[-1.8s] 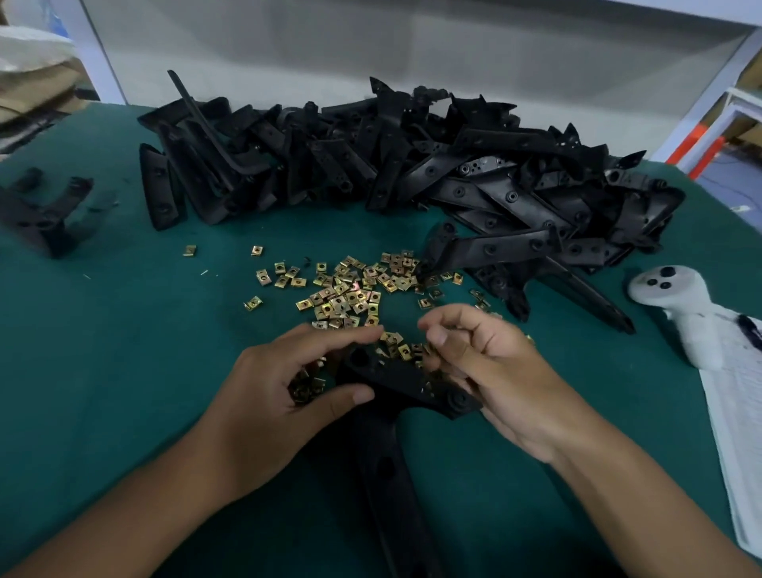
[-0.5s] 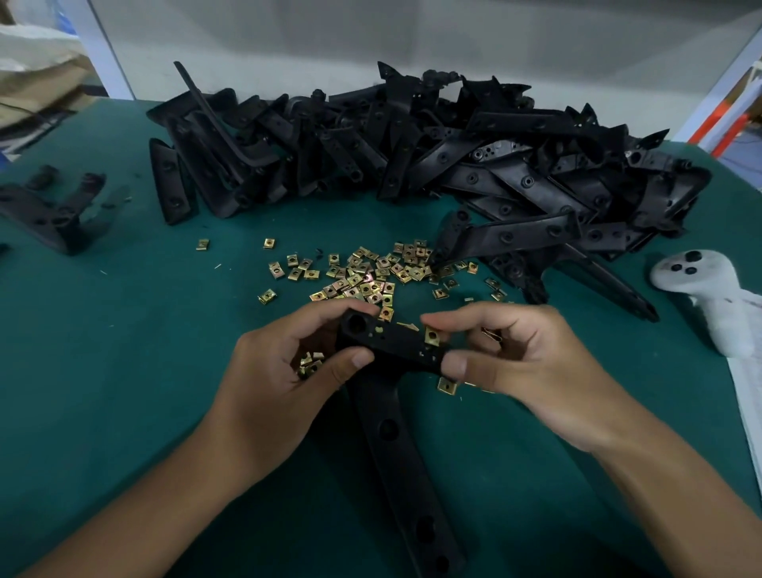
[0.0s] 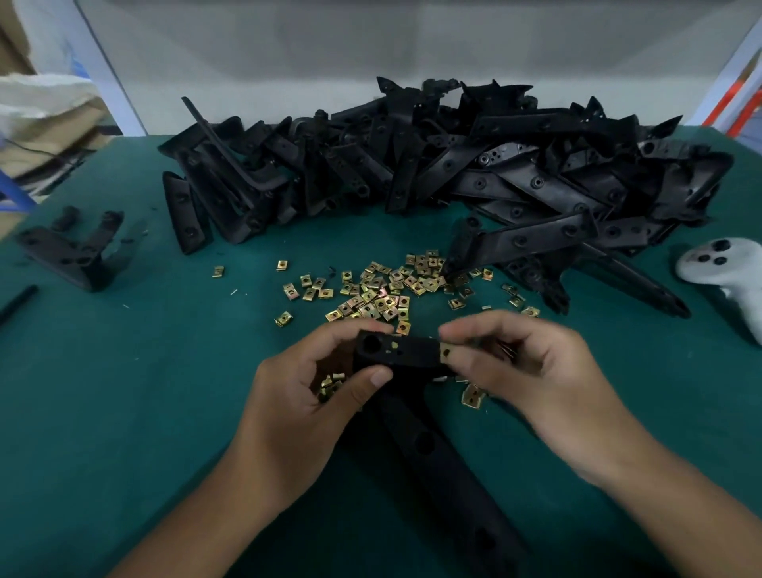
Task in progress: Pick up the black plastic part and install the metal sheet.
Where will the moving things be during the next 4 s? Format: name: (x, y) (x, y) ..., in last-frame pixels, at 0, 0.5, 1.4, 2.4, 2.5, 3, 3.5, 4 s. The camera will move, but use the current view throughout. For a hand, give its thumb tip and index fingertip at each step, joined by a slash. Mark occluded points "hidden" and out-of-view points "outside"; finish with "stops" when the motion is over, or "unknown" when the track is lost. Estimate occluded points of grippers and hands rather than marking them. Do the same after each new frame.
black plastic bracket: (417, 423) (420, 426) (431, 438) (439, 468) (438, 471) (435, 471) (425, 474) (417, 422)
brass metal clip: (445, 354) (451, 360) (464, 376) (489, 417) (489, 420) (487, 422) (458, 380) (432, 343)
brass metal clip: hidden (493, 321) hidden (445, 371) (439, 371) (434, 379) (426, 393) (380, 341)
left hand: (384, 368)/(391, 323) (394, 382)/(403, 339) (402, 395)/(408, 343) (424, 427)/(416, 368) (424, 429)/(417, 368) (420, 420)/(421, 364) (419, 415)/(425, 373) (374, 371)/(373, 338)
right hand: (453, 361)/(439, 336) (482, 330)/(444, 306) (482, 343)/(455, 317) (450, 373)/(450, 362) (446, 377)/(446, 369) (440, 375)/(443, 379) (439, 406)/(431, 388) (466, 389)/(452, 330)

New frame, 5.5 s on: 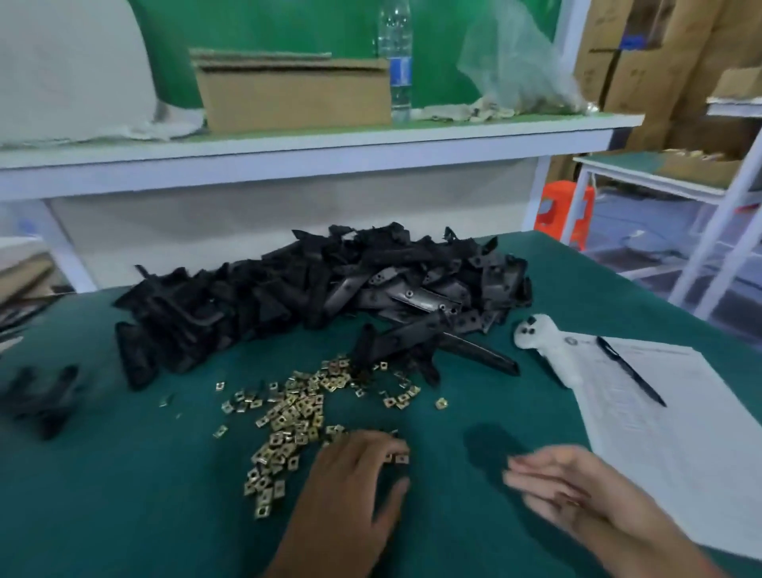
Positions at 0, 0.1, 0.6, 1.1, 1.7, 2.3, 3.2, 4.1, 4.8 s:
black plastic bracket: (396, 338) (396, 338) (388, 336) (326, 421) (291, 468) (289, 486) (308, 507) (303, 506) (304, 499)
brass metal clip: hidden hidden hidden hidden hidden (384, 381) (338, 435) (336, 453) (327, 445)
brass metal clip: hidden hidden hidden hidden hidden (395, 401) hidden hidden (374, 405)
left hand: (415, 483)/(417, 447) (363, 485)/(356, 452) (344, 465)/(344, 447) (287, 419)/(271, 389) (291, 445)/(266, 417) (295, 450)/(279, 424) (327, 481)/(308, 439) (322, 469)/(297, 448) (318, 466)/(296, 443)
right hand: (527, 457)/(507, 462) (441, 442)/(428, 456) (383, 347)/(370, 313) (324, 434)/(322, 425) (361, 452)/(361, 442) (385, 382)/(375, 389) (343, 428)/(344, 433) (343, 428)/(337, 448) (372, 406)/(357, 392)

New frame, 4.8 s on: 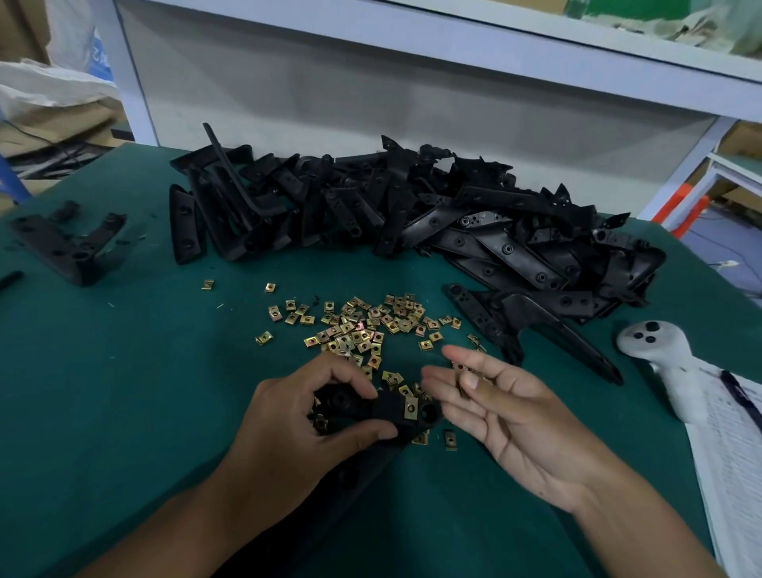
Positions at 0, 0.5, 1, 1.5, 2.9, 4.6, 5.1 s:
black plastic bracket: (360, 456) (360, 460) (373, 463) (385, 486) (379, 436) hidden hidden
brass metal clip: (411, 408) (414, 411) (427, 422) (444, 458) (426, 386) hidden hidden
brass metal clip: (460, 372) (481, 368) (459, 368) (412, 413) (375, 384) hidden hidden
left hand: (395, 430)/(371, 391) (397, 436)/(373, 396) (397, 433)/(386, 385) (413, 467)/(386, 408) (387, 414)/(377, 372) unknown
right hand: (462, 374)/(438, 349) (478, 351)/(459, 367) (459, 370)/(454, 365) (417, 416)/(423, 416) (430, 415)/(433, 375) unknown

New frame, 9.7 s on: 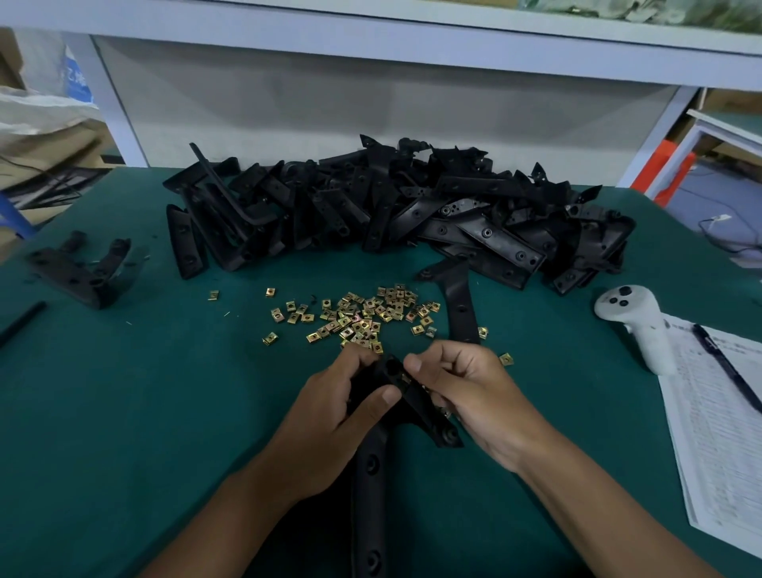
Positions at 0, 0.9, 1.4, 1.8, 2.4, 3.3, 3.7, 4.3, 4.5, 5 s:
black plastic bracket: (375, 443) (362, 426) (361, 427) (361, 429) (363, 432) (424, 408) outside hidden hidden hidden
brass metal clip: (406, 377) (370, 351) (371, 353) (370, 353) (372, 354) (394, 348) outside hidden hidden hidden
brass metal clip: hidden hidden (430, 344) (425, 353) (410, 363) (437, 348) outside hidden hidden hidden
left hand: (400, 385)/(390, 378) (398, 384)/(361, 357) (398, 383)/(364, 354) (397, 382)/(365, 355) (399, 382)/(368, 355) (392, 368)/(395, 339) outside outside (538, 417)/(532, 382) (347, 356)/(350, 352)
right hand: (402, 361)/(414, 382) (433, 348)/(415, 330) (431, 356)/(403, 335) (431, 346)/(417, 355) (414, 357)/(401, 355) (450, 366)/(445, 336) outside unknown

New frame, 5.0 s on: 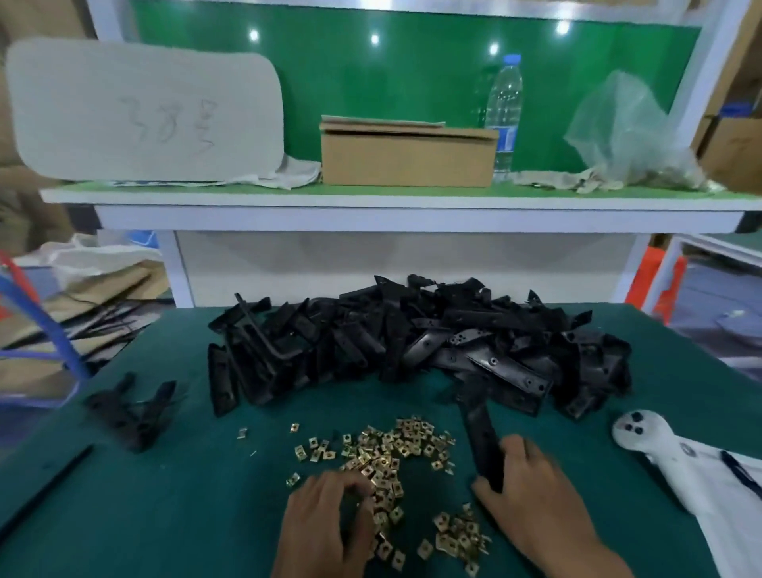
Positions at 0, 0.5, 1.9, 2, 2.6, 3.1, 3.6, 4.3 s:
black plastic bracket: (479, 427) (387, 466) outside outside outside outside (407, 571) (408, 572)
brass metal clip: hidden hidden (452, 473) (452, 473) (428, 498) (427, 521) (406, 513) (407, 516)
brass metal clip: hidden hidden hidden hidden hidden hidden (469, 490) (458, 474)
left hand: (370, 503)/(373, 497) (369, 472)/(320, 432) (445, 573)/(407, 525) (443, 573)/(412, 522) (434, 562)/(412, 511) (431, 558)/(411, 513) (413, 533)/(400, 498) (414, 536)/(401, 501)
right hand: (469, 467)/(492, 449) (417, 514)/(418, 475) (457, 461)/(440, 477) (455, 461)/(444, 477) (430, 498)/(424, 488) (425, 512)/(423, 516) (473, 513)/(448, 466) (462, 485)/(445, 453)

